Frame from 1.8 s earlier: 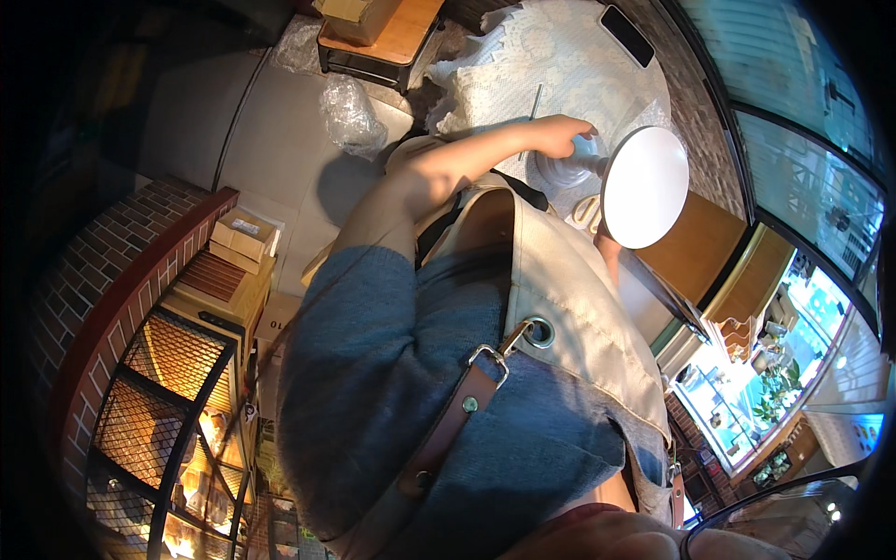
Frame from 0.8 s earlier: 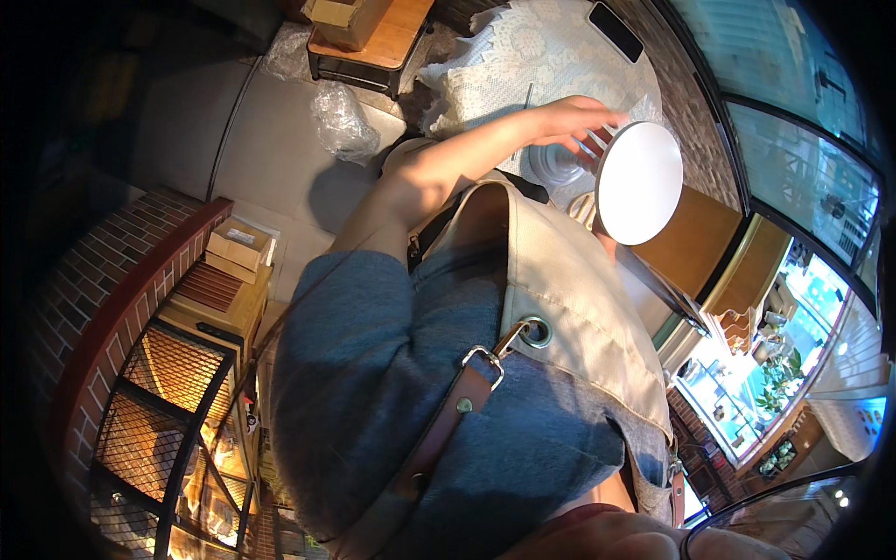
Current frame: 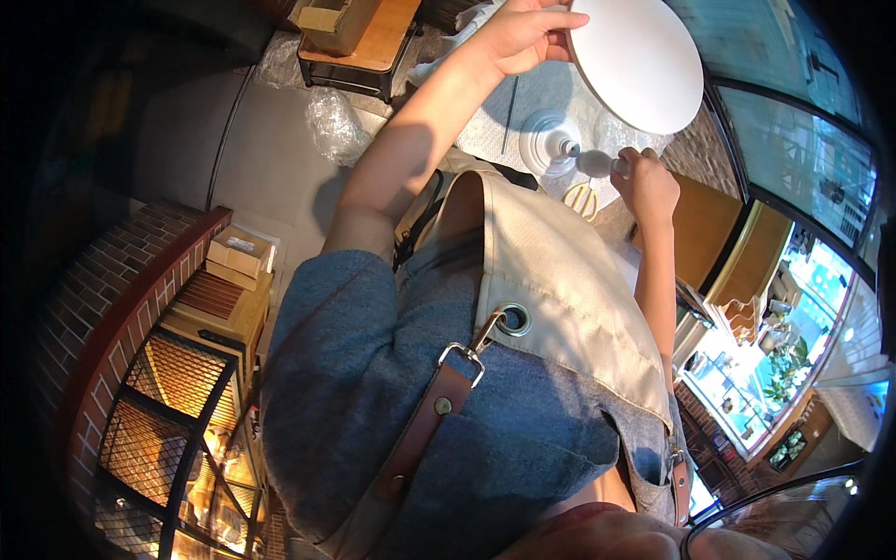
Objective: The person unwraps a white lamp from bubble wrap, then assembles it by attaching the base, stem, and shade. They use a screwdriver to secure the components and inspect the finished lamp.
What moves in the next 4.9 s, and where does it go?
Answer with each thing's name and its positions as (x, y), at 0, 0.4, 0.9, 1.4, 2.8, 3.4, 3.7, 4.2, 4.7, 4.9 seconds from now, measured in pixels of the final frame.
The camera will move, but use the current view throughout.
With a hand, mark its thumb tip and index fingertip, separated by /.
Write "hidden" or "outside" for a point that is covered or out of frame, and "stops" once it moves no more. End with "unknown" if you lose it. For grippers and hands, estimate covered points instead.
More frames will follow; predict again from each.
round white top plate: (634, 59) (635, 47) (637, 79) (625, 151) (618, 168) (612, 163) (612, 160) (637, 169) (622, 164) (618, 161)
white turned stem: (602, 165) (587, 154) (591, 153) hidden hidden hidden hidden (605, 160) hidden hidden
left hand: (577, 6)/outside (570, 3)/outside (590, 43)/(598, 33) (607, 121)/(610, 112) (595, 166)/(604, 156) (589, 166)/(601, 156) (589, 166)/(600, 154) (604, 175)/(618, 161) (596, 174)/(611, 156) (595, 177)/(614, 154)
right hand: (621, 173)/(625, 160) (604, 165)/(609, 151) (594, 161)/(614, 147) (645, 197)/(634, 182) (637, 204)/(628, 189) (634, 197)/(626, 181) (632, 192)/(622, 178) (623, 197)/(613, 181) (643, 197)/(644, 185) (644, 196)/(642, 186)

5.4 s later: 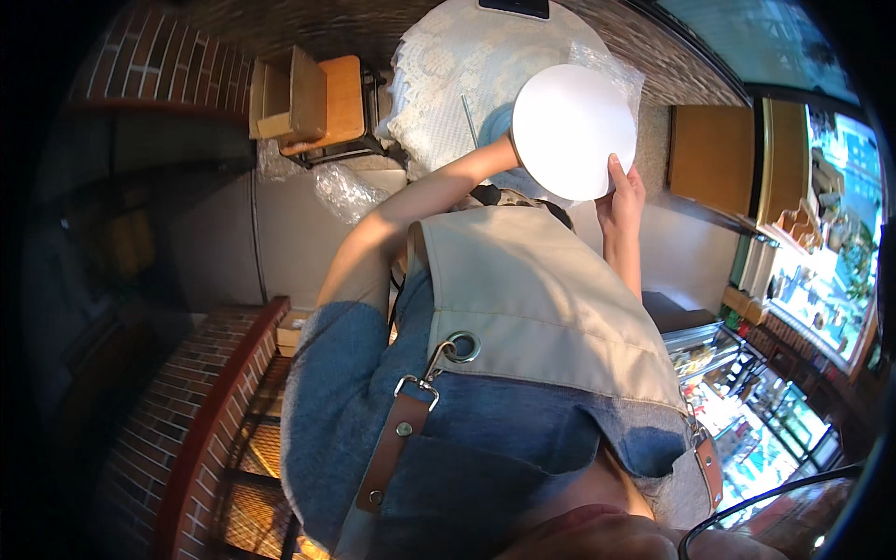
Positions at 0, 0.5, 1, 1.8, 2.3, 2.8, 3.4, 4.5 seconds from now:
round white top plate: (574, 132) (600, 132) (606, 139) (629, 150) (588, 144) (582, 137) (567, 108) (485, 27)
white turned stem: hidden (559, 134) (578, 136) (573, 153) hidden hidden (504, 128) (566, 54)
white stepped round base: (518, 176) (518, 176) (518, 176) (518, 176) hidden hidden (512, 136) (665, 84)
left hand: (570, 150)/(581, 121) (572, 151)/(579, 129) (591, 153)/(597, 131) (586, 161)/(592, 139) (559, 163)/(569, 108) (550, 161)/(597, 157) (518, 138)/(582, 119) (476, 73)/(472, 28)
right hand: (615, 158)/(607, 150) (611, 168)/(605, 160) (621, 172)/(617, 171) (645, 182)/(630, 172) (615, 172)/(612, 164) (542, 171)/(551, 161) (524, 138)/(523, 152) (639, 103)/(639, 104)

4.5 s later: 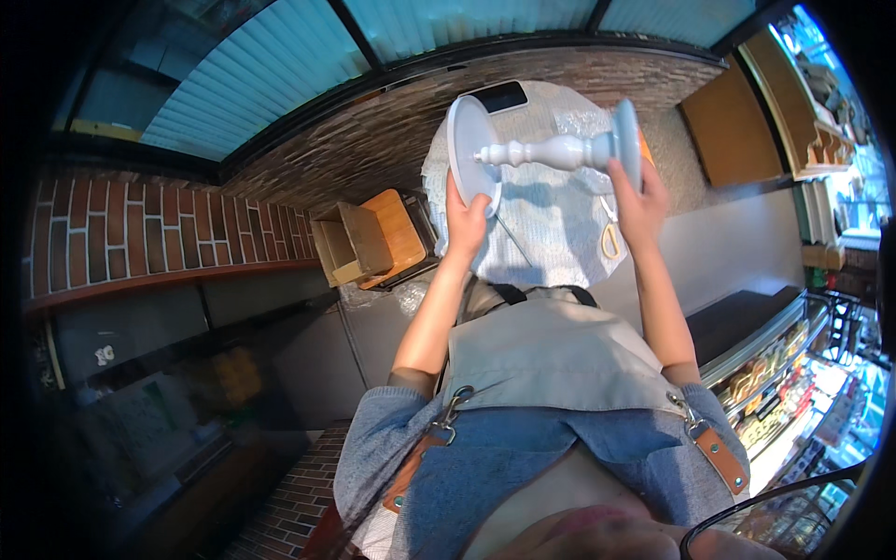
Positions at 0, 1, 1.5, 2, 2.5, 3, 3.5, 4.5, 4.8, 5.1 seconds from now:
round white top plate: (475, 155) (611, 209) (563, 172) (505, 152) (503, 156) (477, 176) (512, 180) (469, 164) (504, 169) (514, 179)
white turned stem: (543, 153) (679, 197) (676, 200) (620, 169) (565, 163) (549, 173) (520, 204) (481, 204) (520, 215) (531, 225)
white stepped round base: (620, 147) (748, 207) (793, 255) (743, 209) (612, 207) (607, 212) (598, 219) (599, 231) stops
left hand: (485, 199)/(466, 159) (598, 299)/(589, 244) (563, 278)/(551, 210) (532, 232)/(502, 184) (485, 193)/(466, 157) (447, 194)/(444, 160) (498, 182)/(492, 188) (401, 196)/(426, 206) (429, 193)/(464, 210) (451, 194)/(480, 212)
right hand: (615, 167)/(618, 165) (758, 237)/(758, 195) (762, 291)/(782, 251) (708, 229)/(716, 206) (630, 191)/(606, 178) (620, 195)/(596, 185) (598, 201)/(589, 194) (569, 221)/(583, 188) (551, 240)/(565, 196) (546, 246)/(554, 203)

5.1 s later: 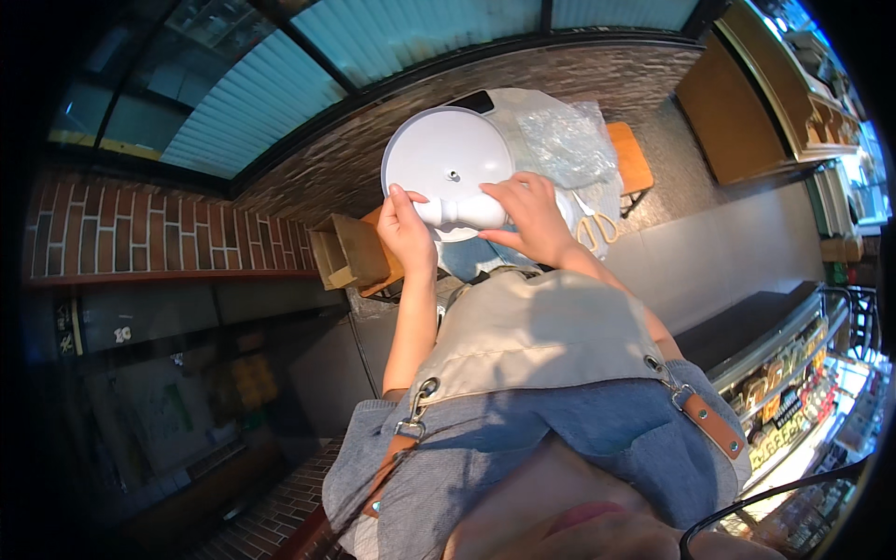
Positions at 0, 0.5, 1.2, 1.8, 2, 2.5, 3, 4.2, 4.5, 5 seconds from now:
round white top plate: (449, 172) (473, 187) (486, 190) (467, 188) (476, 165) (483, 152) (488, 148) (380, 293) (407, 261) (448, 235)
white turned stem: (469, 213) (599, 160) (588, 212) (558, 186) (550, 187) (547, 187) (563, 190) (467, 228) stops
thin metal rod: (490, 246) (490, 246) (490, 246) (490, 246) (490, 246) (490, 246) (490, 246) (490, 246) (478, 228) (525, 239)
left hand: (391, 189)/(421, 205) (456, 208)/(472, 182) (459, 191)/(443, 159) (445, 198)/(427, 177) (455, 193)/(437, 169) (479, 199)/(459, 168) (468, 200)/(460, 162) (362, 315)/(350, 312) (387, 283)/(374, 280) (426, 252)/(420, 245)
right hand: (489, 233)/(488, 190) (604, 186)/(596, 173) (587, 233)/(597, 214) (582, 192)/(592, 182) (583, 195)/(589, 182) (576, 213)/(589, 185) (570, 224)/(608, 190) (502, 202)/(510, 177) (486, 246)/(498, 239) (545, 252)/(550, 252)

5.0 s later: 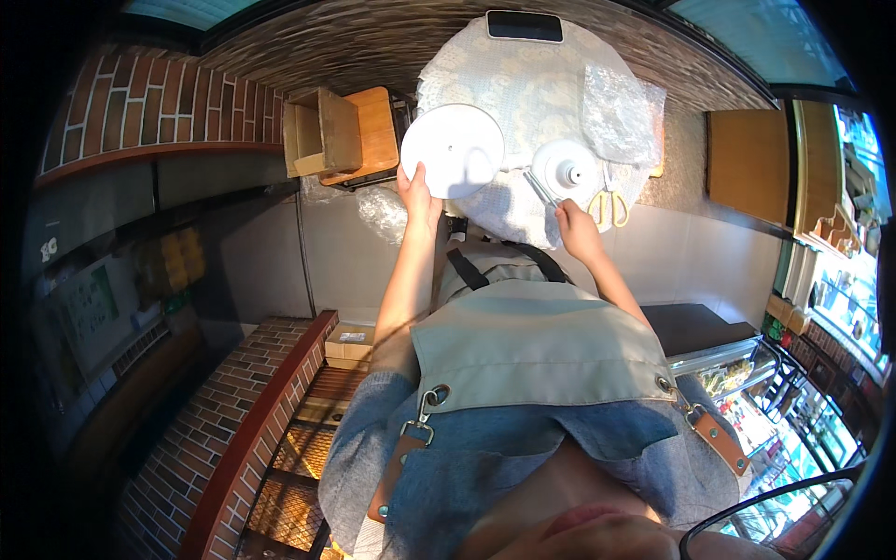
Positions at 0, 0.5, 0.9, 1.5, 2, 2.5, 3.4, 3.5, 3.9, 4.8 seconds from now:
round white top plate: (452, 150) (470, 132) (484, 95) (503, 80) (517, 91) (501, 111) (472, 139) (466, 144) (472, 137) (491, 140)
thin metal rod: (542, 190) (506, 145) (530, 119) (562, 124) (559, 132) (541, 144) (506, 163) (498, 167) (503, 160) (512, 160)
left hand: (420, 161)/(415, 151) (433, 137)/(434, 124) (457, 108)/(451, 87) (471, 107)/(464, 79) (484, 120)/(482, 90) (469, 132)/(471, 100) (442, 157)/(440, 131) (437, 162)/(434, 135) (442, 156)/(438, 131) (463, 163)/(466, 132)
right hand: (556, 210)/(559, 210) (531, 164)/(532, 159) (558, 140)/(557, 136) (586, 145)/(590, 145) (578, 153)/(585, 150) (558, 157)/(566, 164) (526, 186)/(534, 185) (521, 188)/(529, 187) (520, 182)/(529, 176) (525, 178)/(535, 180)

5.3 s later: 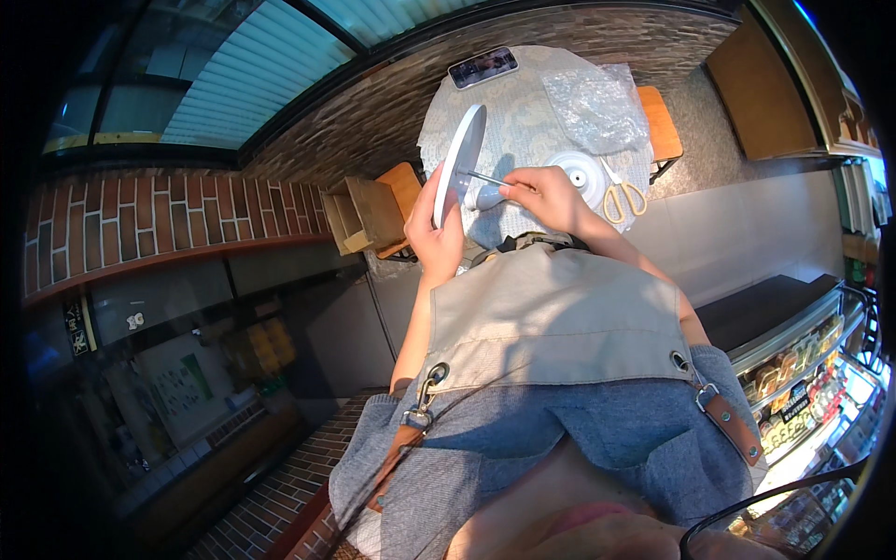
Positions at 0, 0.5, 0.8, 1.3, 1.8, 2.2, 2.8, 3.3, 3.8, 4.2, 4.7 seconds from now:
round white top plate: (461, 167) (359, 194) (377, 177) (413, 145) (489, 104) (547, 98) (593, 145) (614, 130) (677, 115) (717, 85) outside
white turned stem: (489, 197) (495, 197) (507, 197) (602, 160) (588, 168) (582, 160) hidden hidden (618, 147) (645, 125) (644, 50)
white stepped round base: (577, 181) (577, 181) (577, 181) (577, 181) (577, 181) (577, 181) (577, 181) (577, 181) (576, 181) (576, 173) (536, 184)
thin metal rod: (491, 181) (419, 181) (442, 170) (486, 151) (549, 140) hidden hidden hidden hidden hidden hidden
left hand: (447, 199)/(441, 165) (358, 214)/(338, 197) unknown
right hand: (506, 191)/(507, 190) (514, 201)/(506, 189) (519, 202)/(516, 185) (600, 175)/(615, 155) (581, 179)/(588, 156) (576, 173)/(581, 150) (589, 160)/(595, 134) (603, 142)/(611, 120) (655, 127)/(658, 116) (691, 97)/(686, 84) outside

